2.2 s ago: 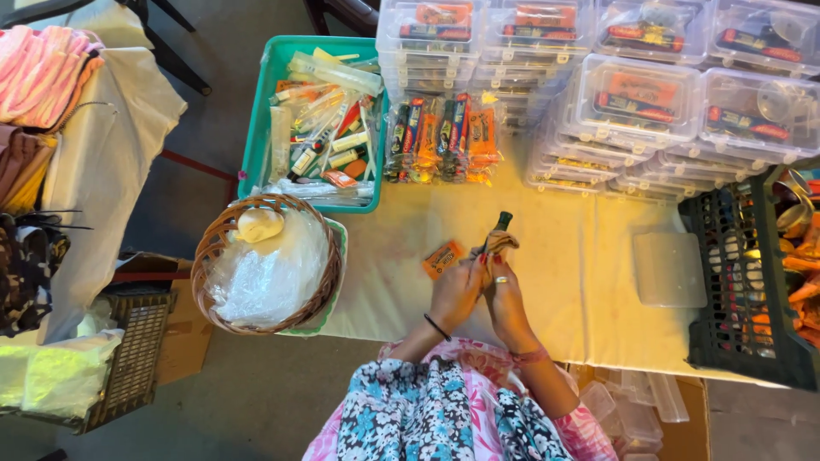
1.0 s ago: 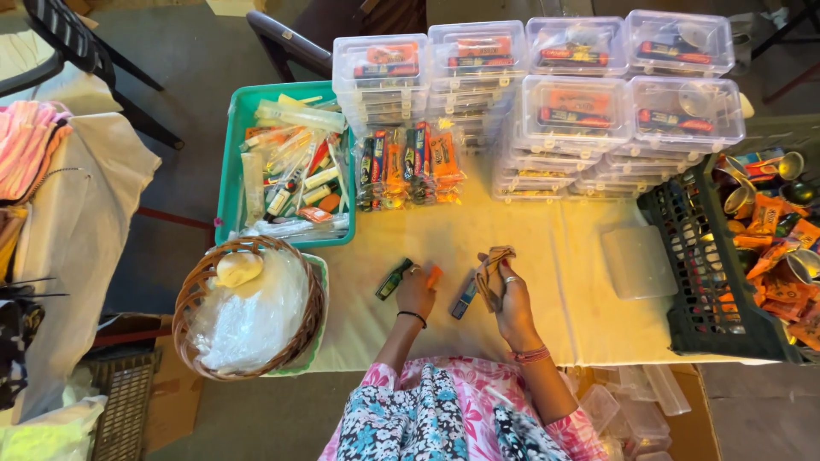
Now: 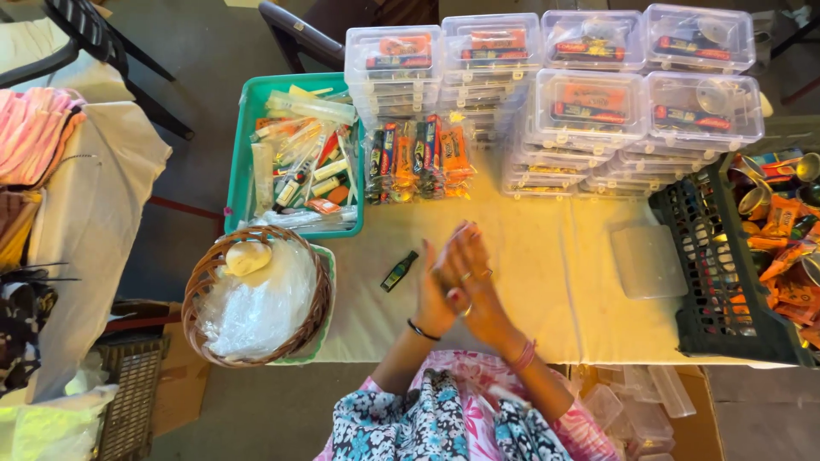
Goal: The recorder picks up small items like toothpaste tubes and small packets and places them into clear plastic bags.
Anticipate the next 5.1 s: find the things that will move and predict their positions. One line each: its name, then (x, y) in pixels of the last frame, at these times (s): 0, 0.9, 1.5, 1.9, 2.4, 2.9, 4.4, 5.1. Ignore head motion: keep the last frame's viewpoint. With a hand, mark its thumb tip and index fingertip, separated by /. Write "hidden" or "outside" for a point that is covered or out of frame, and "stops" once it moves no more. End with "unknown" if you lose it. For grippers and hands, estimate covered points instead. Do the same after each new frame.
small orange packet: (459, 241) (459, 233) (459, 228) (459, 231) (460, 235) (460, 235) (437, 250) (440, 254)
brown wiping cloth: (451, 266) (462, 253) (454, 257) (463, 253) (455, 260) (455, 262) (459, 291) (448, 276)
left hand: (420, 246)/(464, 228) (443, 255)/(471, 237) (429, 243)/(463, 224) (442, 247)/(473, 225) (436, 254)/(460, 228) (437, 251)/(465, 225) (436, 245)/(436, 233) (434, 253)/(459, 240)
right hand: (446, 295)/(444, 251) (460, 279)/(475, 229) (464, 288)/(463, 245) (470, 284)/(480, 239) (467, 286)/(465, 243) (467, 287)/(467, 243) (473, 292)/(467, 278) (456, 287)/(452, 255)

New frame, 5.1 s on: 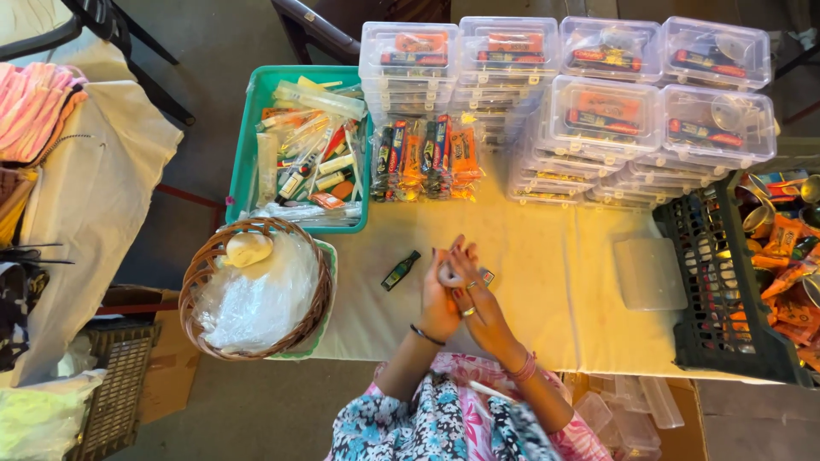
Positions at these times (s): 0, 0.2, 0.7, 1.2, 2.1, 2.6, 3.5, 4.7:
small orange packet: (444, 252) (444, 253) (441, 266) (455, 296) (422, 271) (444, 263) (456, 280) (482, 316)
brown wiping cloth: (452, 274) (450, 285) (493, 274) (455, 274) (454, 296) (507, 274) (479, 289) (480, 288)
left hand: (437, 250)/(462, 238) (425, 241)/(449, 225) (424, 240)/(450, 224) (455, 274)/(467, 253) (402, 254)/(425, 245) (435, 261)/(422, 251) (465, 280)/(448, 271) (481, 304)/(485, 318)
right hand: (459, 285)/(457, 253) (449, 299)/(437, 270) (485, 288)/(482, 265) (459, 284)/(455, 254) (461, 308)/(448, 300) (527, 266)/(513, 260) (482, 276)/(475, 260) (482, 279)/(472, 279)

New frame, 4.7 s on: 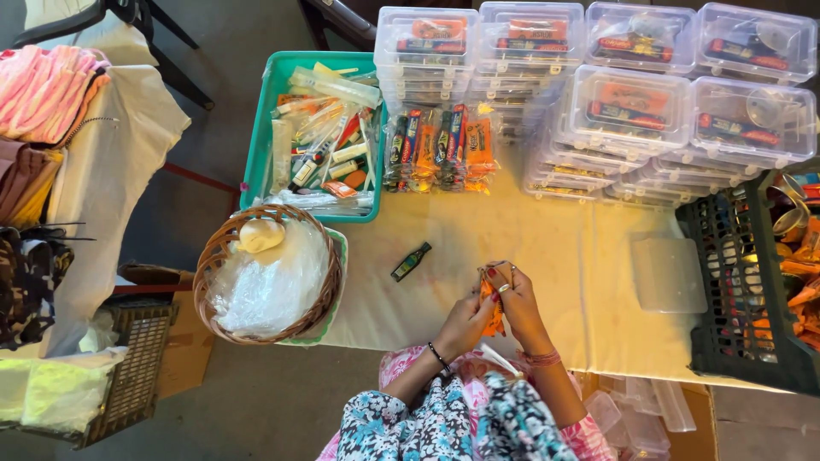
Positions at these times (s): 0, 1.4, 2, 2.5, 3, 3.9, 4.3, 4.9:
small orange packet: (491, 310) (411, 262) stops
blue and red toothpaste box: hidden (471, 283) (455, 282) (443, 276) (499, 202) (458, 193) (447, 191) (456, 203)
brown wiping cloth: (491, 282) (519, 272) (478, 276) (472, 291) (528, 249) (485, 223) (447, 236) (462, 237)
left hand: (491, 298)/(494, 312) (476, 290)/(459, 281) (464, 295)/(450, 287) (445, 263)/(445, 261) (505, 206)/(491, 172) (483, 208)/(503, 185) (458, 191)/(469, 170) (473, 204)/(484, 186)
right hand: (493, 273)/(483, 272) (526, 268)/(518, 259) (483, 292)/(475, 271) (470, 296)/(467, 282) (519, 249)/(527, 228) (474, 241)/(482, 205) (444, 261)/(446, 228) (460, 256)/(457, 222)

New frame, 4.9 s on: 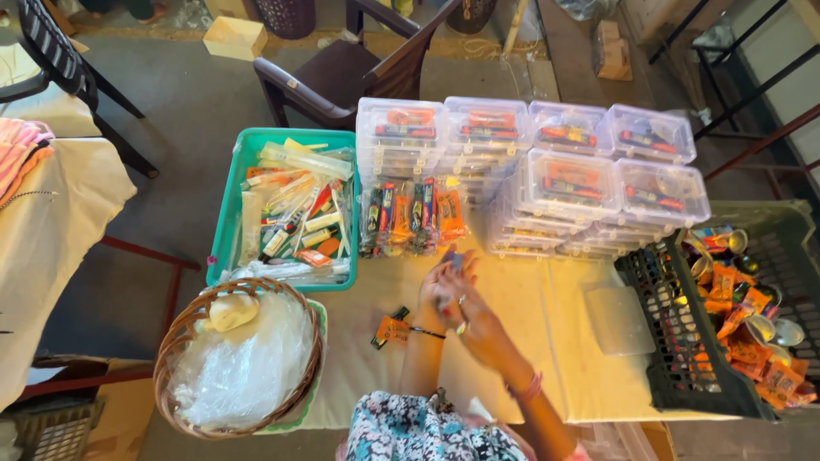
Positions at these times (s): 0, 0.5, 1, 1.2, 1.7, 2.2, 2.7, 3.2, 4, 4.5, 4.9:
blue and red toothpaste box: (452, 265) (438, 255) (449, 259) (464, 267) (455, 279) (446, 262) (437, 247) (440, 290) (434, 293) (438, 300) (441, 302)
brown wiping cloth: (447, 295) (431, 290) (447, 327) (463, 289) (471, 314) (466, 315) (461, 317) (457, 318) (441, 327) (454, 327) (453, 333)
left hand: (445, 263)/(453, 245) (418, 243)/(443, 230) (421, 248)/(445, 230) (451, 249)/(470, 232) (442, 247)/(456, 228) (453, 245)/(472, 231) (431, 248)/(442, 234) (427, 249)/(432, 230) (431, 259)/(426, 233) (435, 250)/(439, 243) (434, 249)/(436, 238)
right hand: (448, 312)/(442, 281) (431, 318)/(425, 279) (446, 315)/(445, 272) (462, 275)/(467, 239) (473, 288)/(461, 282) (457, 275)/(465, 236) (438, 284)/(442, 250) (447, 294)/(446, 271) (444, 306)/(449, 278) (454, 296)/(443, 301) (456, 314)/(454, 315)

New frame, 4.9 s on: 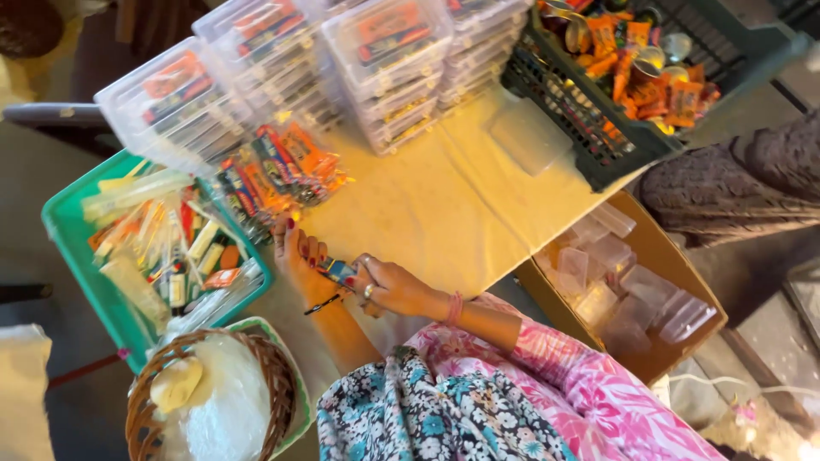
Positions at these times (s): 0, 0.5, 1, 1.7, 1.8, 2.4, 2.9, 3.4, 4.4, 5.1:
blue and red toothpaste box: (338, 271) (350, 272) (366, 287) (339, 258) (343, 259) (354, 237) (354, 240) (351, 234) (347, 197) (330, 188)
brown wiping cloth: (366, 295) (377, 295) (381, 311) (379, 280) (380, 280) (383, 254) (387, 253) (387, 256) (374, 224) (359, 236)
left hand: (299, 223)/(293, 210) (320, 222)/(315, 211) (300, 228)/(294, 201) (286, 240)/(285, 236) (286, 239)/(289, 239) (330, 215)/(349, 231) (332, 217)/(345, 238) (318, 215)/(334, 234) (343, 210)/(345, 205) (328, 210)/(328, 194)
right hand: (357, 277)/(359, 275) (356, 259)/(357, 283) (366, 271)/(357, 305) (366, 252)/(356, 250) (364, 258)/(357, 254) (368, 234)/(363, 216) (372, 234)/(363, 222) (371, 238)/(363, 222) (378, 211)/(373, 180) (360, 243)/(354, 222)

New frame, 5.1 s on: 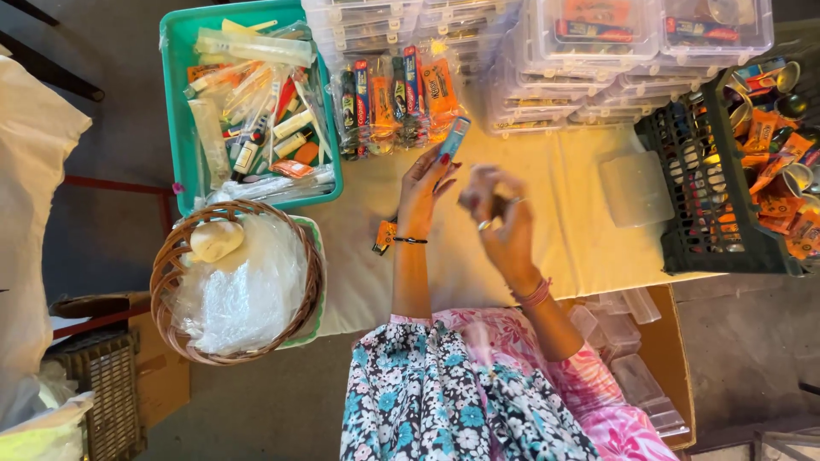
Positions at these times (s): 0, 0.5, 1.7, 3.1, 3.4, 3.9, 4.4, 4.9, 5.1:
blue and red toothpaste box: (452, 141) (444, 134) (465, 161) (448, 180) (446, 174) (439, 180) (433, 185) (436, 191) (442, 193)
brown wiping cloth: (482, 195) (440, 192) (494, 152) (459, 194) (455, 207) (450, 178) (453, 193) (463, 206) (487, 208)
left hand: (442, 160)/(445, 146) (423, 157)/(447, 138) (449, 157)/(459, 132) (440, 164)/(446, 143) (432, 164)/(438, 139) (441, 158)/(451, 148) (421, 168)/(427, 163) (413, 170)/(417, 164) (411, 167)/(415, 167)
right hand: (476, 201)/(486, 179) (444, 219)/(426, 183) (502, 177)/(501, 143) (458, 203)/(456, 161) (450, 221)/(448, 195) (446, 205)/(442, 178) (453, 219)/(447, 204) (467, 231)/(459, 220) (485, 220)/(484, 210)

